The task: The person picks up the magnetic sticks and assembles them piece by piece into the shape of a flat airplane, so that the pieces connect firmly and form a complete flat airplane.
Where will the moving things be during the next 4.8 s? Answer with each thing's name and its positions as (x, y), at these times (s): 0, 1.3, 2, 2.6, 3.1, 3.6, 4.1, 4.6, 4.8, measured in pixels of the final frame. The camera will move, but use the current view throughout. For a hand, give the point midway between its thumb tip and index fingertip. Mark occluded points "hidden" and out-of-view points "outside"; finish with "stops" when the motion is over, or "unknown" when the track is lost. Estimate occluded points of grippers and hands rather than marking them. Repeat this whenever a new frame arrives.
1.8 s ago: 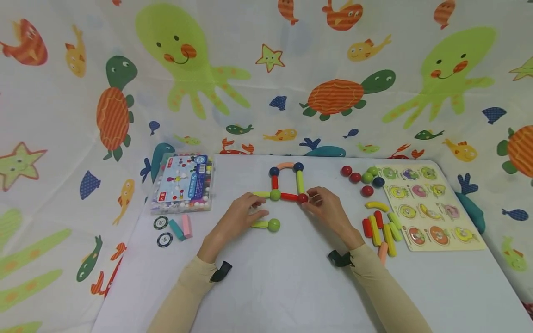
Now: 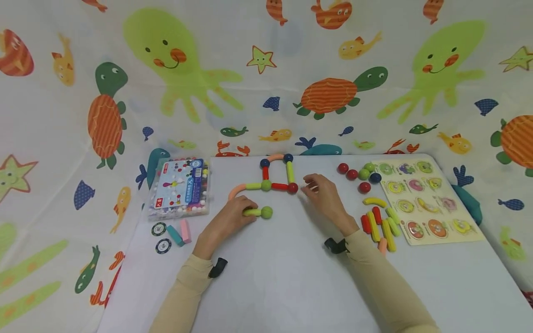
short light green magnetic stick: (393, 216) (392, 212) (390, 209) (395, 210) (402, 197) (339, 191) (274, 223) (269, 225) (267, 226)
right hand: (299, 185) (392, 213) (386, 211) (386, 211) (395, 197) (334, 188) (271, 221) (265, 224) (263, 224)

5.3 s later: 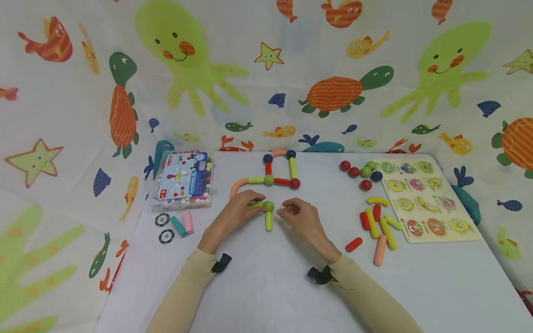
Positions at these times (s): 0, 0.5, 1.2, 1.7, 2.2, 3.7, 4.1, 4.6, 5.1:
red magnetic ball: (366, 185) (365, 185) (365, 185) (338, 178) (280, 228) (269, 236) stops
left hand: (260, 205) (259, 217) (264, 222) (266, 223) (266, 221) (264, 223) (264, 227) (264, 233) (264, 234)
right hand: (277, 208) (360, 172) (362, 181) (334, 177) (277, 230) (264, 239) (288, 225) (368, 191) (378, 199)

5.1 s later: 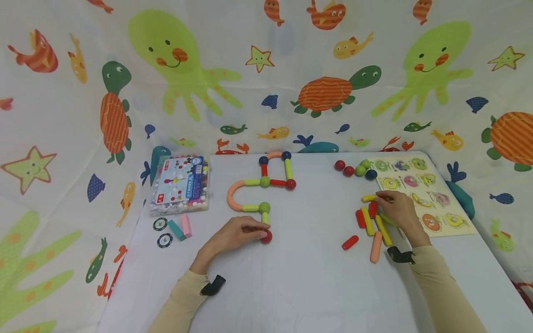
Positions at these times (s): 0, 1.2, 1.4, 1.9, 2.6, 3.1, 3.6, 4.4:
curved yellow magnetic stick: (371, 197) (308, 211) (298, 223) (298, 231) (299, 236) (288, 240) (281, 240) (283, 240)
right hand: (372, 196) (307, 214) (297, 226) (296, 232) (295, 240) (284, 245) (277, 245) (315, 195)

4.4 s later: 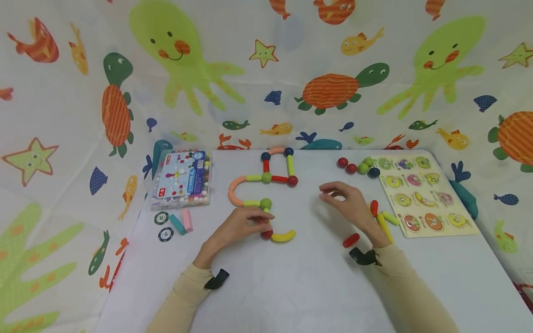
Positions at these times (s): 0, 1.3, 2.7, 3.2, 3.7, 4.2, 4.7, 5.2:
dark blue magnetic ball: (374, 172) (374, 169) (297, 227) stops
long yellow magnetic stick: (386, 228) (386, 228) (386, 228) (386, 228) (386, 228) (385, 227) (390, 221) (338, 191)
left hand: (266, 226) (284, 241) (282, 241) (272, 223) (260, 214) (262, 215) stops
right hand: (317, 193) (372, 166) (292, 229) (317, 208) (387, 209) (381, 225) (386, 216) (335, 188)

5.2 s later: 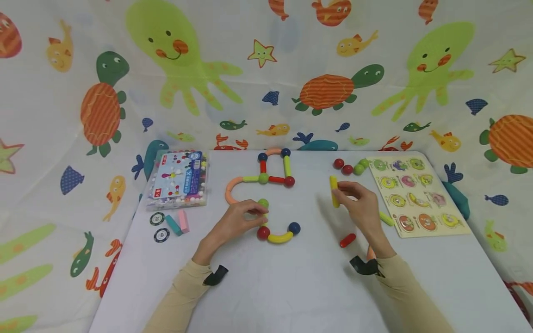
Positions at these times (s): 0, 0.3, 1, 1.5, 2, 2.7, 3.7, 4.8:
long yellow magnetic stick: (335, 191) (299, 198) (294, 209) stops
light green magnetic ball: (358, 169) (358, 169) (358, 169) (358, 169) (358, 169) (357, 170) (328, 164) (293, 192)
left hand: (261, 218) (262, 219) (264, 220) (266, 219) (282, 215) (289, 216) (292, 215) (294, 216)
right hand: (332, 188) (296, 195) (290, 206) (288, 209) (328, 179) (357, 165) (326, 164) (290, 192)

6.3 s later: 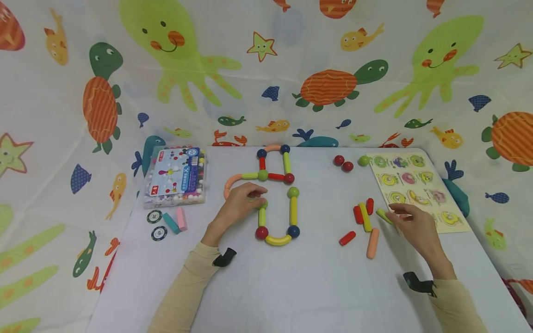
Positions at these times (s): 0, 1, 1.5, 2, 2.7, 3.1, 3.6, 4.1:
short light green magnetic stick: (386, 216) (393, 201) (301, 191) (275, 203) stops
right hand: (385, 211) (388, 204) (300, 194) (273, 206) (289, 184) (286, 193) (284, 199) (282, 196)

